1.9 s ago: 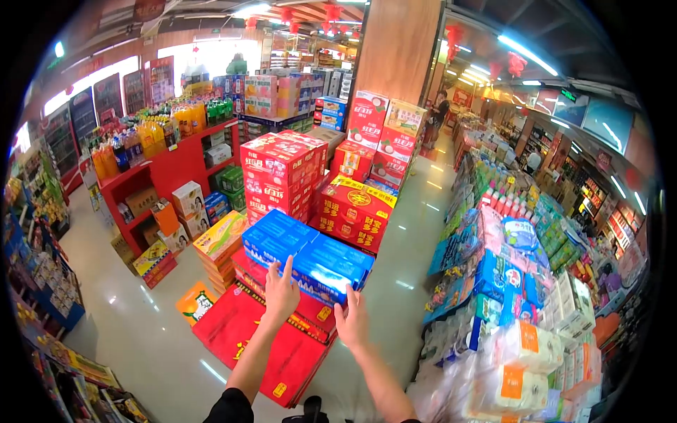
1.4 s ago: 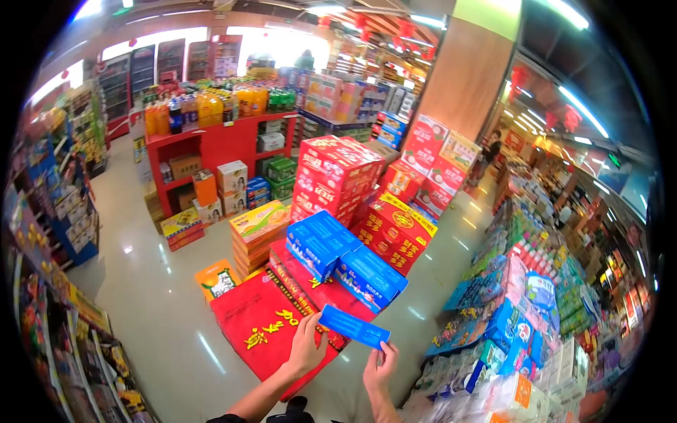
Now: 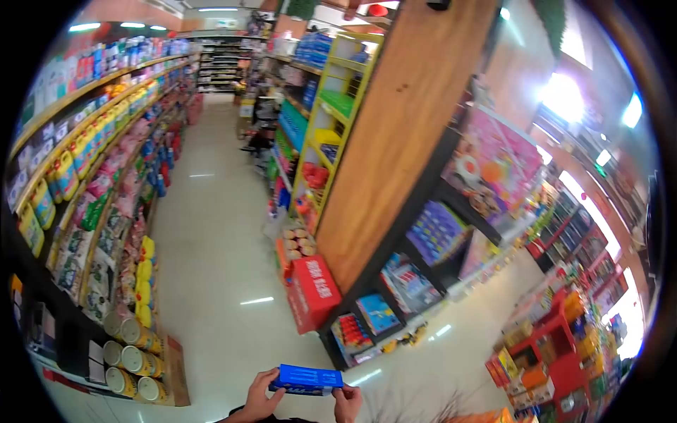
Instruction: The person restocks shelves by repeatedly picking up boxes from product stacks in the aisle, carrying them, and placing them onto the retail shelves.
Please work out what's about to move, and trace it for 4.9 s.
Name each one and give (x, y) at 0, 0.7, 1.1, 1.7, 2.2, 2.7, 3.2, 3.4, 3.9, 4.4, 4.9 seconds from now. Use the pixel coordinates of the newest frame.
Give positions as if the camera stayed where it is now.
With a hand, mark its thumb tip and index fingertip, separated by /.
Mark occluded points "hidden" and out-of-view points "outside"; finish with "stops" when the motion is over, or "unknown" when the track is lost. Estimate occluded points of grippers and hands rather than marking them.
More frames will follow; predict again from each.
blue mosquito repellent box: (308, 380) (257, 231) (232, 202) (256, 138) (284, 105) (305, 98) (305, 102) (305, 102) hidden hidden hidden
left hand: (285, 391)/(278, 373) (245, 231)/(238, 215) (221, 190)/(221, 192) (246, 133)/(243, 123) (275, 101)/(275, 94) (296, 93)/(298, 88) (296, 94)/(298, 88) (282, 114)/(287, 112) (254, 182)/(260, 187) unknown
right hand: (335, 388)/(340, 391) (276, 236)/(281, 237) (248, 202)/(251, 202) (265, 142)/(268, 142) (288, 105)/(290, 106) (303, 95)/(304, 96) (298, 96)/(302, 95) (271, 120)/(275, 122) (239, 170)/(239, 181) unknown

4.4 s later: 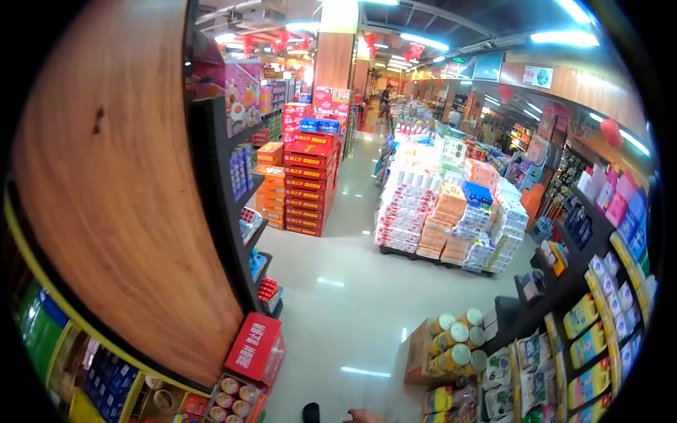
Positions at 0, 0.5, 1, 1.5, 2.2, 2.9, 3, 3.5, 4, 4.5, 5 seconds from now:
blue mosquito repellent box: (308, 126) (308, 126) (308, 126) (308, 126) (308, 126) (308, 124) (309, 125) (310, 128) (313, 153) (316, 169) (350, 219)

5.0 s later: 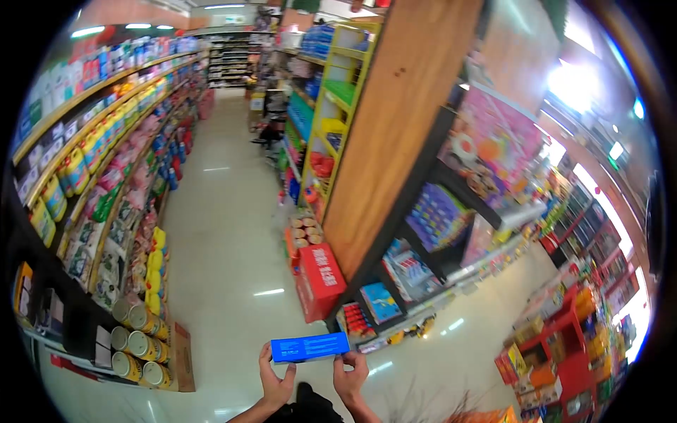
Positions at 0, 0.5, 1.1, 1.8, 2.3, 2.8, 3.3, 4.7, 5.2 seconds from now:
blue mosquito repellent box: (310, 348) (257, 232) (240, 170) (262, 130) (285, 104) (303, 90) (304, 91) stops
left hand: (293, 366)/(275, 347) (236, 234)/(228, 218) (223, 164)/(222, 162) (251, 122)/(251, 121) (275, 100)/(276, 96) (296, 84)/(298, 81) (298, 84)/(302, 82) stops
right hand: (338, 356)/(346, 356) (279, 235)/(283, 233) (254, 162)/(258, 160) (273, 125)/(276, 124) (289, 103)/(293, 101) (302, 89)/(303, 88) (303, 92)/(304, 90) stops

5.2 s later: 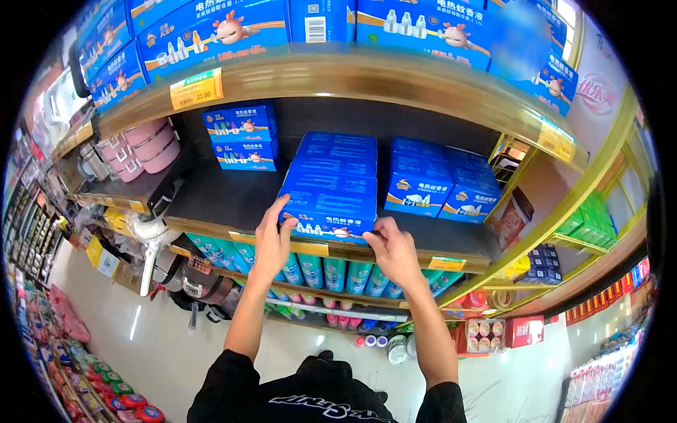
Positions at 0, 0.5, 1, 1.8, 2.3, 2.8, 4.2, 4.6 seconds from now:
left hand: (293, 219)/(286, 197) (405, 335)/(405, 323) (468, 401)/(471, 390) (564, 375)/(564, 368) (571, 362)/(569, 356) (568, 339)/(569, 340) (625, 258)/(625, 256) (633, 257)/(633, 251)
right hand: (367, 236)/(376, 229) (425, 384)/(436, 370) (483, 422)/(493, 413) (529, 421)/outside (584, 377)/(584, 377) (586, 367)/(584, 369) (633, 272)/(635, 272) (634, 265)/(636, 266)

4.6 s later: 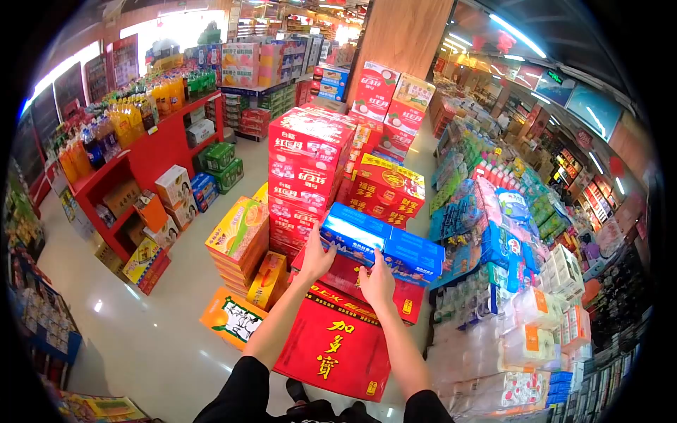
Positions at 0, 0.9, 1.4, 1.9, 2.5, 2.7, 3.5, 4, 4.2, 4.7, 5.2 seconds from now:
blue mosquito repellent box: (350, 239) (349, 418) outside hidden hidden hidden hidden hidden hidden hidden hidden
left hand: (334, 246)/(319, 222) outside outside unknown
right hand: (363, 268)/(379, 250) (379, 405)/(381, 392) outside unknown

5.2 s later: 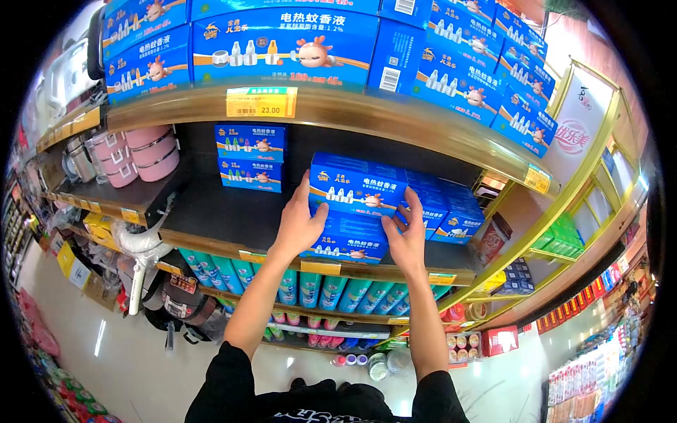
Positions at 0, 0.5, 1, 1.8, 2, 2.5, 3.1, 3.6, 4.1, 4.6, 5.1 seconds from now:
blue mosquito repellent box: (358, 187) (361, 170) (358, 173) (366, 212) (362, 194) (353, 188) (398, 208) hidden hidden hidden hidden
left hand: (324, 205)/(307, 170) (321, 186)/(318, 163) (320, 192)/(314, 162) (327, 221)/(308, 192) (329, 197)/(311, 168) (325, 197)/(306, 171) (410, 322)/(403, 307) (462, 408)/(462, 396) (517, 386)/(515, 379) (541, 362)/(539, 356) (553, 353)/(549, 349)
right hand: (386, 218)/(408, 189) (382, 195)/(400, 168) (383, 203)/(398, 177) (399, 231)/(402, 219) (395, 207)/(400, 194) (381, 217)/(403, 189) (419, 371)/(428, 353) (484, 421)/(486, 415) (516, 417)/(515, 419) (530, 405)/(528, 409) (577, 352)/(576, 353)

